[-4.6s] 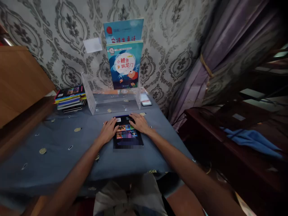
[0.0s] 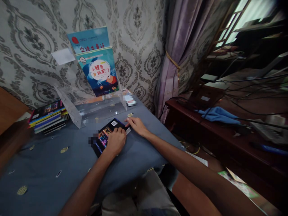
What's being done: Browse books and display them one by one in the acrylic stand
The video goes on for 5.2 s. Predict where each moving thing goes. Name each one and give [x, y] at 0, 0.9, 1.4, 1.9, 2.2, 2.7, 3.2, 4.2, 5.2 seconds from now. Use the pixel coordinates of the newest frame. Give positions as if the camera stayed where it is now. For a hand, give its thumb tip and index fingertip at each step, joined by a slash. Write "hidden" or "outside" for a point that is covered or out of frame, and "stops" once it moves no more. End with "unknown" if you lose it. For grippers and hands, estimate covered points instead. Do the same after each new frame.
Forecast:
left hand: [125, 132]/[123, 133] [125, 133]/[123, 132] [116, 129]/[118, 129] [125, 152]/[124, 138] [122, 153]/[122, 146] [123, 150]/[123, 147] [121, 150]/[122, 147] [106, 160]/[109, 153] [101, 156]/[103, 151]
right hand: [126, 118]/[123, 121] [125, 125]/[127, 130] [119, 122]/[117, 122] [117, 125]/[115, 120] [117, 126]/[114, 122] [124, 139]/[118, 137] [125, 142]/[119, 141] [127, 145]/[123, 146] [122, 158]/[119, 151]

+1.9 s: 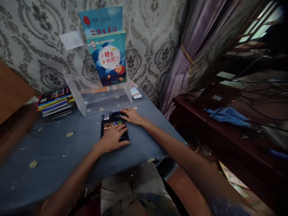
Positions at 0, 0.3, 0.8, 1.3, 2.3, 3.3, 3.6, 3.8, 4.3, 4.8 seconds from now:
left hand: [128, 141]/[128, 129] [125, 142]/[125, 136] [126, 140]/[126, 137] [125, 139]/[126, 137] [110, 147]/[113, 141] [105, 143]/[107, 139] [105, 122]/[105, 120] [105, 119]/[105, 118] stops
right hand: [122, 116]/[119, 111] [122, 117]/[118, 113] [129, 130]/[122, 127] [129, 132]/[124, 131] [131, 136]/[127, 136] [126, 146]/[122, 141] [125, 146]/[123, 143] [120, 136]/[118, 136] [115, 117]/[111, 113] [116, 117]/[111, 114]

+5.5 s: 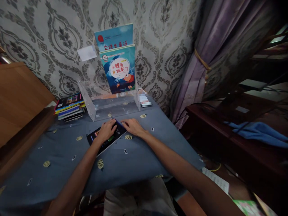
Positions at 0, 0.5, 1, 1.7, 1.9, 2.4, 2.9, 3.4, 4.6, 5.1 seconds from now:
dark blue magazine: [106, 136] [107, 135] [106, 135] [108, 157] [110, 166] [117, 145] [127, 144] [126, 140] [128, 138] [128, 138]
left hand: [116, 126]/[117, 121] [121, 131]/[122, 126] [118, 141]/[114, 130] [116, 177]/[116, 155] [104, 189]/[117, 167] [106, 132]/[107, 129] [116, 131]/[117, 129] [117, 131]/[119, 127] stops
right hand: [123, 123]/[120, 122] [124, 123]/[121, 121] [120, 128]/[116, 125] [122, 149]/[120, 145] [128, 170]/[124, 157] [130, 161]/[127, 162] [134, 147]/[135, 148] [137, 147]/[143, 156] [134, 125]/[130, 120] [137, 123]/[131, 120]

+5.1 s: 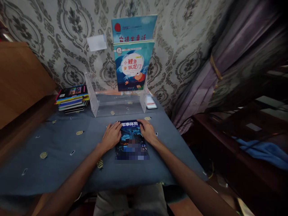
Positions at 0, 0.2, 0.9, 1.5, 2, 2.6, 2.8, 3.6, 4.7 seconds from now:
left hand: [119, 131]/[123, 125] [127, 130]/[131, 124] [135, 129]/[138, 123] [137, 140]/[143, 138] [140, 159]/[148, 159] [141, 161]/[142, 156] [133, 163]/[137, 157] [115, 166]/[119, 161] [119, 126]/[121, 125]
right hand: [141, 125]/[135, 120] [141, 124]/[135, 120] [142, 124]/[136, 119] [140, 125]/[136, 119] [139, 125]/[136, 120] [145, 155]/[138, 145] [140, 168]/[134, 154] [147, 175]/[140, 161] [136, 124]/[132, 121]

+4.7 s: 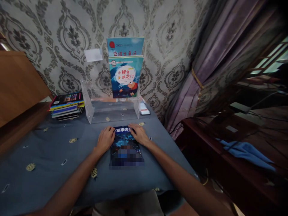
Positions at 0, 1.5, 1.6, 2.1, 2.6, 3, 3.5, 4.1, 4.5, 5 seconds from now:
dark blue magazine: [125, 145] [112, 150] [112, 150] [112, 149] [112, 146] [114, 143] stops
left hand: [114, 132]/[115, 131] [129, 139]/[126, 140] [129, 139]/[126, 140] [130, 140]/[126, 139] [128, 139]/[126, 134] [125, 141]/[126, 135] [121, 164]/[124, 154] [123, 161]/[125, 154] [117, 153]/[120, 145] [108, 132]/[107, 127]
right hand: [130, 129]/[127, 126] [134, 124]/[130, 124] [134, 124]/[130, 124] [132, 126]/[129, 128] [132, 127]/[128, 129] [130, 131]/[125, 129] [128, 134]/[124, 131] [128, 150]/[123, 148] [124, 158]/[122, 153] [119, 139]/[120, 131]

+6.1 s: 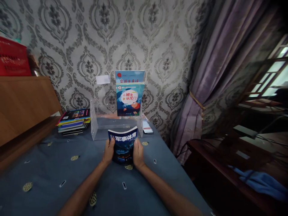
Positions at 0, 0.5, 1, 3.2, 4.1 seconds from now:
dark blue magazine: [123, 146] [124, 144] [123, 150] [126, 117] [130, 109]
left hand: [112, 135]/[114, 139] [116, 144]/[117, 141] [106, 146]/[114, 148] unknown
right hand: [136, 138]/[129, 138] [136, 139]/[129, 138] [134, 153]/[135, 148] [137, 121]/[136, 123] [141, 110]/[139, 111]

